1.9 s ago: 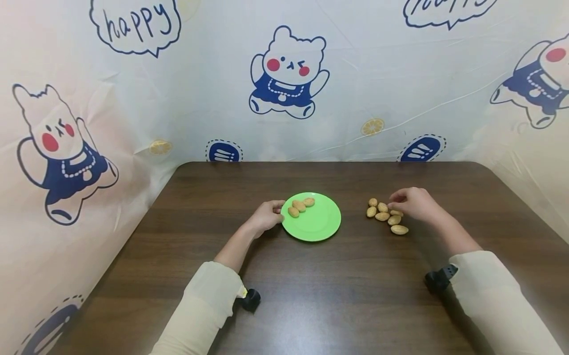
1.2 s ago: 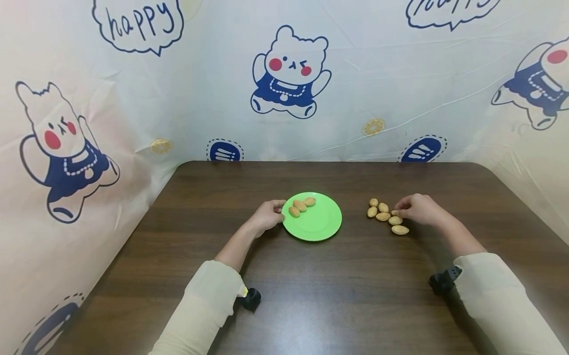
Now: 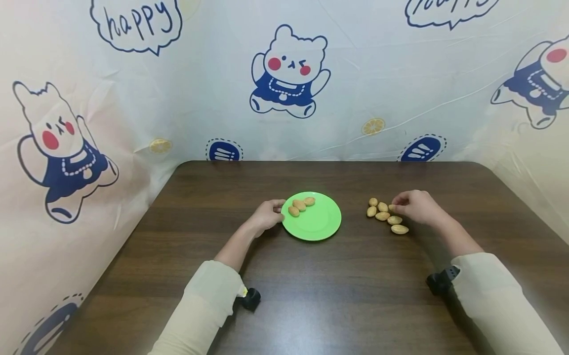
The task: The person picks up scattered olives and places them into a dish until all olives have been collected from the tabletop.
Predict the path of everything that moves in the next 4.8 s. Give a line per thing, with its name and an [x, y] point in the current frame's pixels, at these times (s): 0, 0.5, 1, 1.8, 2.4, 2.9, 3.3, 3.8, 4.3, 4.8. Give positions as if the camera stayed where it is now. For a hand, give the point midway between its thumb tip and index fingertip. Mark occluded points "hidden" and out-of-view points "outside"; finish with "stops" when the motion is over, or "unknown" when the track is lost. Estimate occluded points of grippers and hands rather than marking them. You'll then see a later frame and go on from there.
yellow-tan olive: [393, 208] [388, 205] [383, 203] [374, 202] [366, 201] [354, 198] [345, 197] [339, 195] [329, 196] [323, 198]
right hand: [385, 207] [381, 205] [377, 204] [366, 202] [357, 201] [345, 198] [337, 197] [330, 194] [320, 196] [313, 198]

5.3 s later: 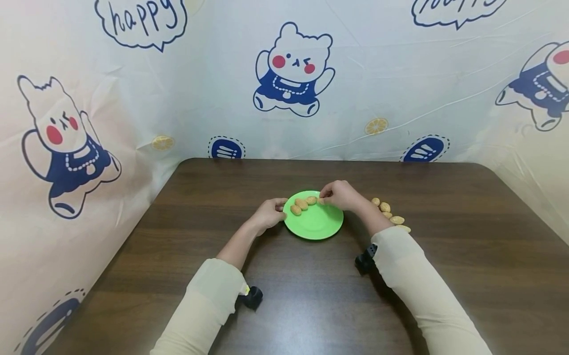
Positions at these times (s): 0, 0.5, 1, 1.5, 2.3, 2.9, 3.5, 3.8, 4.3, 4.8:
right hand: [312, 201] [310, 202] [311, 203] [313, 202] [325, 202] [336, 202] [352, 199] [358, 198] [366, 193] [367, 199]

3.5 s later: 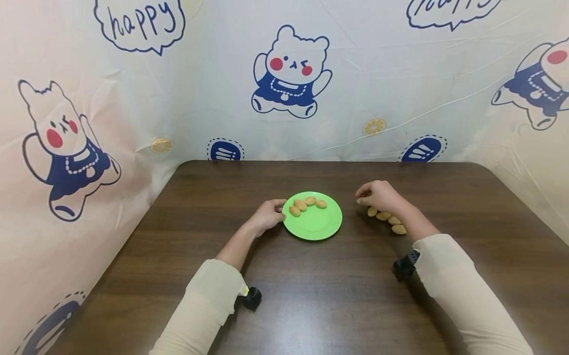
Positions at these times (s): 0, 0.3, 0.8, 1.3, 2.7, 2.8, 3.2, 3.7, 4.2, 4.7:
yellow-tan olive: [374, 201] [374, 201] [374, 201] [373, 202] [367, 199] [367, 199] [363, 197] [359, 197] [354, 198] [348, 200]
right hand: [350, 199] [356, 198] [364, 193] [365, 199] [358, 198] [357, 198] [354, 196] [350, 197] [345, 197] [339, 199]

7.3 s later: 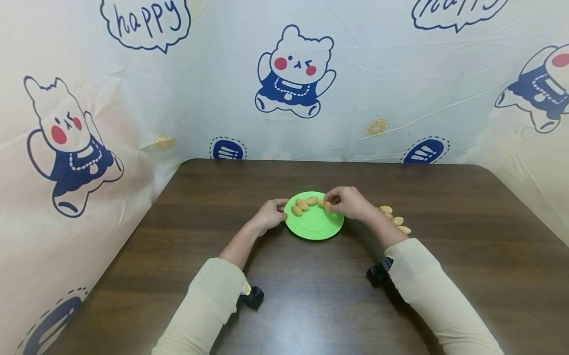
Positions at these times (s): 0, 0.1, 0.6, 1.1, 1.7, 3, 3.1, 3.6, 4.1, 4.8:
yellow-tan olive: [328, 206] [326, 206] [320, 208] [313, 209] [306, 213] [302, 219] stops
right hand: [318, 205] [317, 206] [310, 207] [303, 209] [295, 213] unknown

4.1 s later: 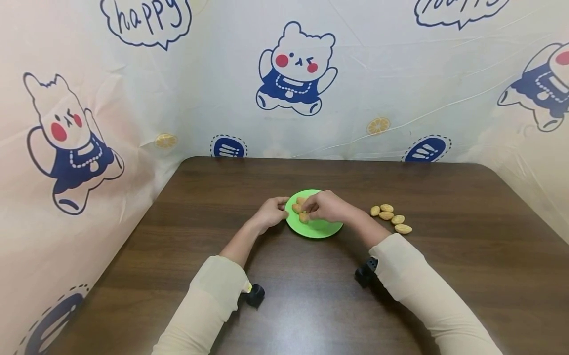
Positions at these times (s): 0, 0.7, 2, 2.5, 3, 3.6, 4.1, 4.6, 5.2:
right hand: [296, 216] [313, 209] [362, 200] [372, 201] [378, 202] [379, 206] [379, 208] [379, 207] [375, 203]

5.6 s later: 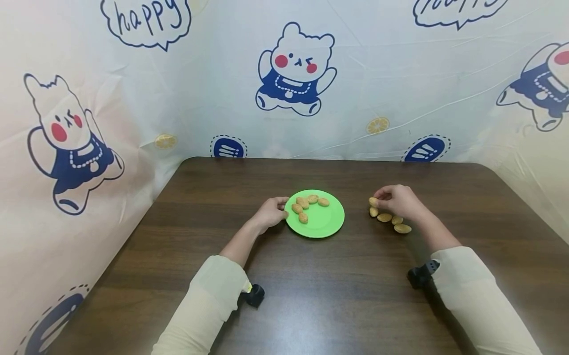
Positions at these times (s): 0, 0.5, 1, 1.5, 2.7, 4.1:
yellow-tan olive: [374, 202] [367, 199] [354, 198] [344, 200] [324, 208] [311, 213]
right hand: [367, 202] [360, 199] [346, 198] [334, 200] [315, 208] [303, 214]

